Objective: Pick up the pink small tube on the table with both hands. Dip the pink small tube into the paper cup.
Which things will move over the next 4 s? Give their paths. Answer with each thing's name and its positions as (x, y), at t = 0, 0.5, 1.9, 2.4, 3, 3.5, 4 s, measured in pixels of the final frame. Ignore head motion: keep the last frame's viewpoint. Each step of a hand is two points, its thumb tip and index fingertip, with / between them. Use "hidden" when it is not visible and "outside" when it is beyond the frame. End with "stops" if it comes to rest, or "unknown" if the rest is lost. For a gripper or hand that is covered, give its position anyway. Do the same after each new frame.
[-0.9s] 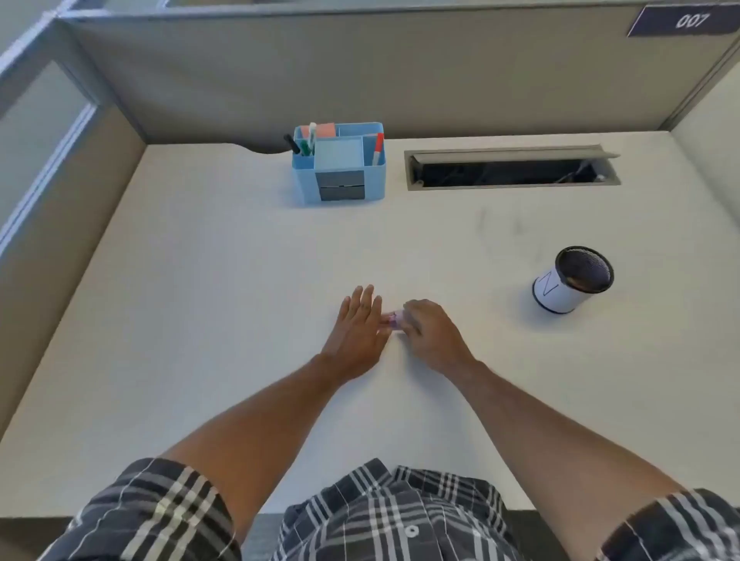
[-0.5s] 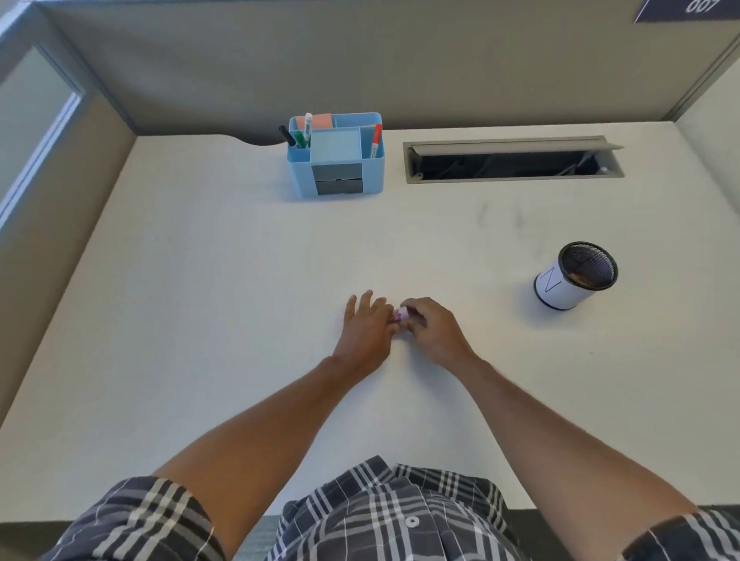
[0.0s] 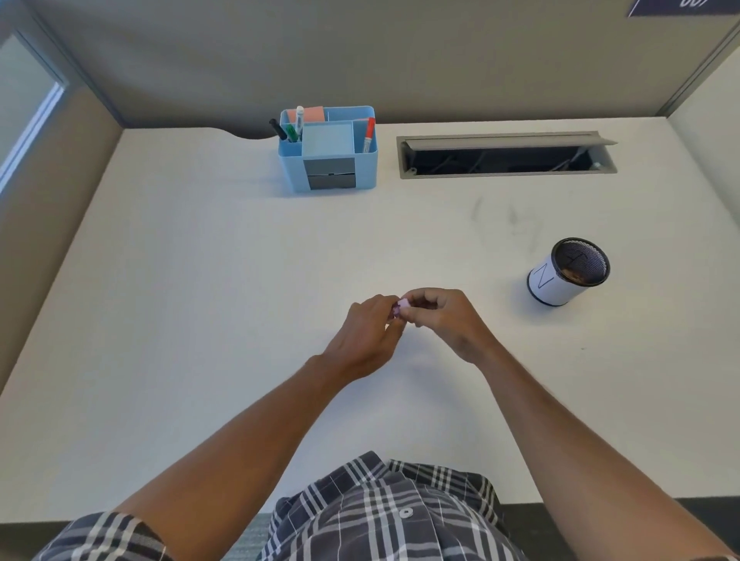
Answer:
small pink translucent tube: (400, 308) (399, 308) (413, 299) (466, 287) (582, 249) stops
left hand: (401, 313)/(405, 318) (399, 312)/(404, 322) (411, 299)/(401, 322) (440, 302)/(460, 283) (553, 251)/(557, 230) (560, 249)/(573, 225) (566, 249)/(596, 221)
right hand: (402, 308)/(398, 308) (403, 307)/(397, 311) (413, 305)/(411, 300) (476, 296)/(475, 282) (609, 254)/(610, 249) (618, 257)/(620, 255) (617, 256)/(619, 255)

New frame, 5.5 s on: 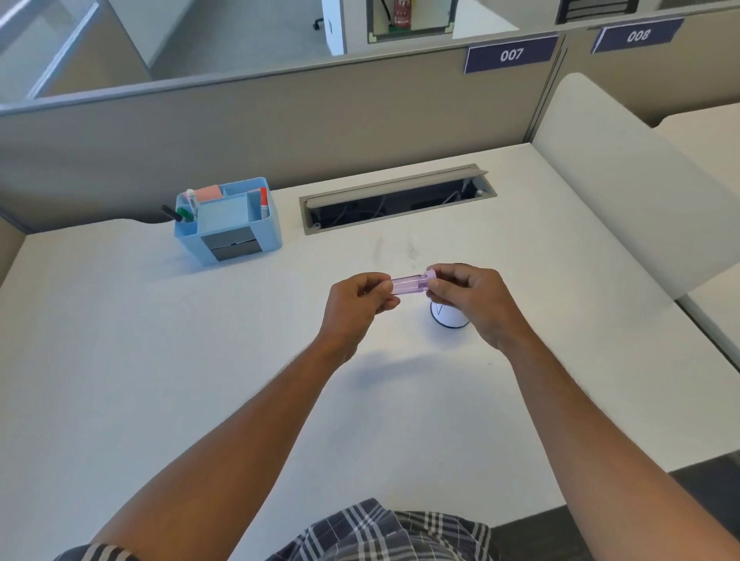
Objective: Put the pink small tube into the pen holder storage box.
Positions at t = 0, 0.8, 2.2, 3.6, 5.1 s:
small pink translucent tube: (410, 283) (318, 307) (300, 302) (281, 292) (222, 221)
left hand: (387, 287)/(390, 283) (297, 320)/(295, 305) (277, 313)/(277, 298) (262, 300)/(259, 287) (203, 228)/(205, 224)
right hand: (431, 283)/(426, 273) (336, 307)/(328, 298) (318, 307)/(314, 285) (296, 295)/(296, 279) (237, 211)/(242, 218)

